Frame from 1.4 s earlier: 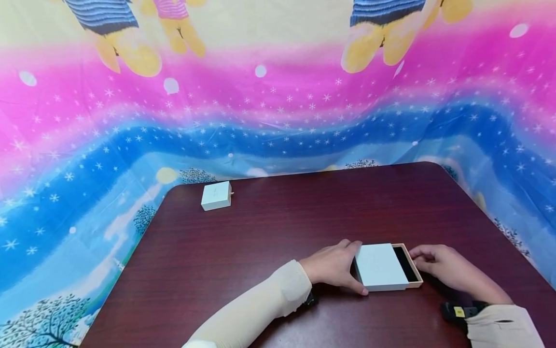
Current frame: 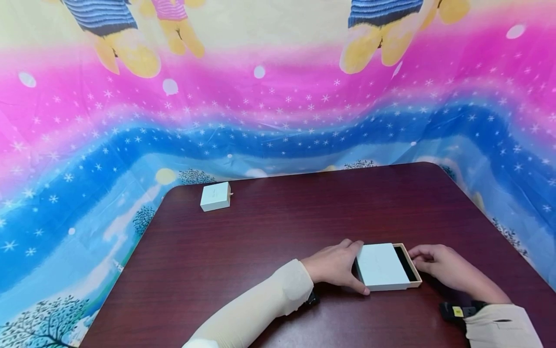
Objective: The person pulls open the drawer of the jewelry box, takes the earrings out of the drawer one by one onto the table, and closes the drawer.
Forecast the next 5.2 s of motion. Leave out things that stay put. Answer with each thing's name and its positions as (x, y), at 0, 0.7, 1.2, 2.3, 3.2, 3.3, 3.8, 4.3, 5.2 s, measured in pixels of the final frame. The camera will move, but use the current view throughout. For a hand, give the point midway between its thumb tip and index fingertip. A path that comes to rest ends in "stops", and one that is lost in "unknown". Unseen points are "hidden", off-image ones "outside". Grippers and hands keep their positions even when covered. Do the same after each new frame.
left hand: (370, 267) (373, 267) (374, 268) (379, 268) (382, 268) (382, 268) (384, 268) (384, 268) (370, 261)

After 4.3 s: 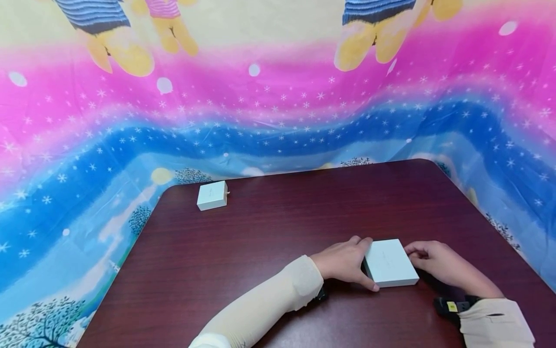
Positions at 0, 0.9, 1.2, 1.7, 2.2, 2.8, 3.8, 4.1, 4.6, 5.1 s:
left hand: (380, 264) (366, 257) (351, 256) (321, 249) (305, 246) (280, 244) (246, 232) (242, 228) (236, 221) (228, 216)
right hand: (407, 258) (409, 258) (411, 257) (410, 255) (397, 249) (362, 243) (315, 239) (304, 240) (285, 237) (268, 236)

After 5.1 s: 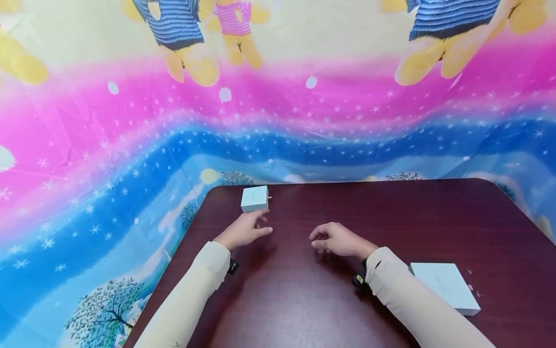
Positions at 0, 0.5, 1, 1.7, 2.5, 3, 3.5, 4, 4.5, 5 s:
left hand: (274, 221) (267, 216) (255, 212) (248, 203) (244, 194) (245, 190) (247, 188) (248, 190) stops
right hand: (314, 244) (302, 239) (289, 236) (275, 226) (266, 212) (269, 201) (268, 200) (268, 200) (265, 205) (267, 209)

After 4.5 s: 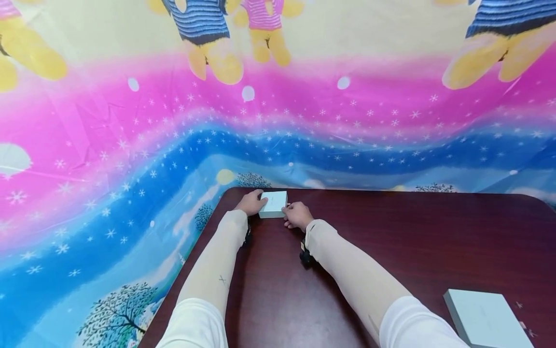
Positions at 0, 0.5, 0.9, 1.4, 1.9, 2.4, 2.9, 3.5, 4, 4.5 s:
small pale jewelry box: (273, 204) (275, 207) (275, 210) (278, 215) (279, 219) (283, 225) (286, 229) (288, 235) (291, 239) (294, 243)
left hand: (267, 194) (268, 197) (269, 200) (272, 205) (273, 209) (277, 214) (279, 219) (281, 224) (284, 227) (287, 231)
right hand: (284, 211) (286, 215) (288, 219) (290, 224) (292, 229) (296, 235) (299, 240) (302, 247) (306, 252) (309, 256)

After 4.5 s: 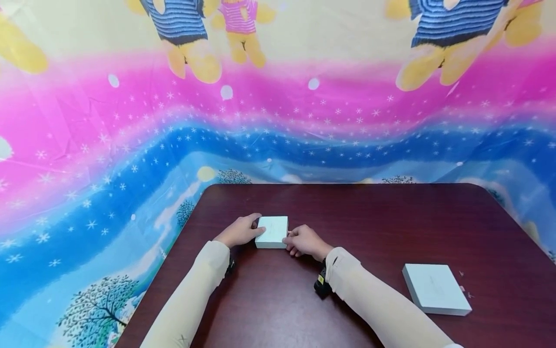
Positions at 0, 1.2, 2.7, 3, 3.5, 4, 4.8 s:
small pale jewelry box: (272, 232) (278, 239) (283, 249) (285, 251) (286, 254) (289, 258) (291, 265)
left hand: (266, 222) (271, 230) (276, 241) (277, 243) (279, 246) (281, 250) (283, 256)
right hand: (286, 243) (293, 252) (300, 265) (302, 267) (304, 270) (307, 275) (310, 283)

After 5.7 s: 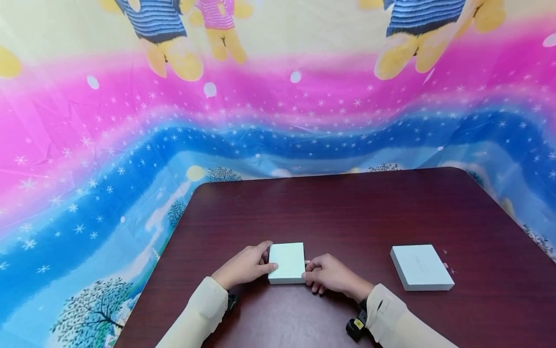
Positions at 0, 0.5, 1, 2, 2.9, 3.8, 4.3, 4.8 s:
right hand: (306, 279) (310, 281) (313, 282) (318, 269) stops

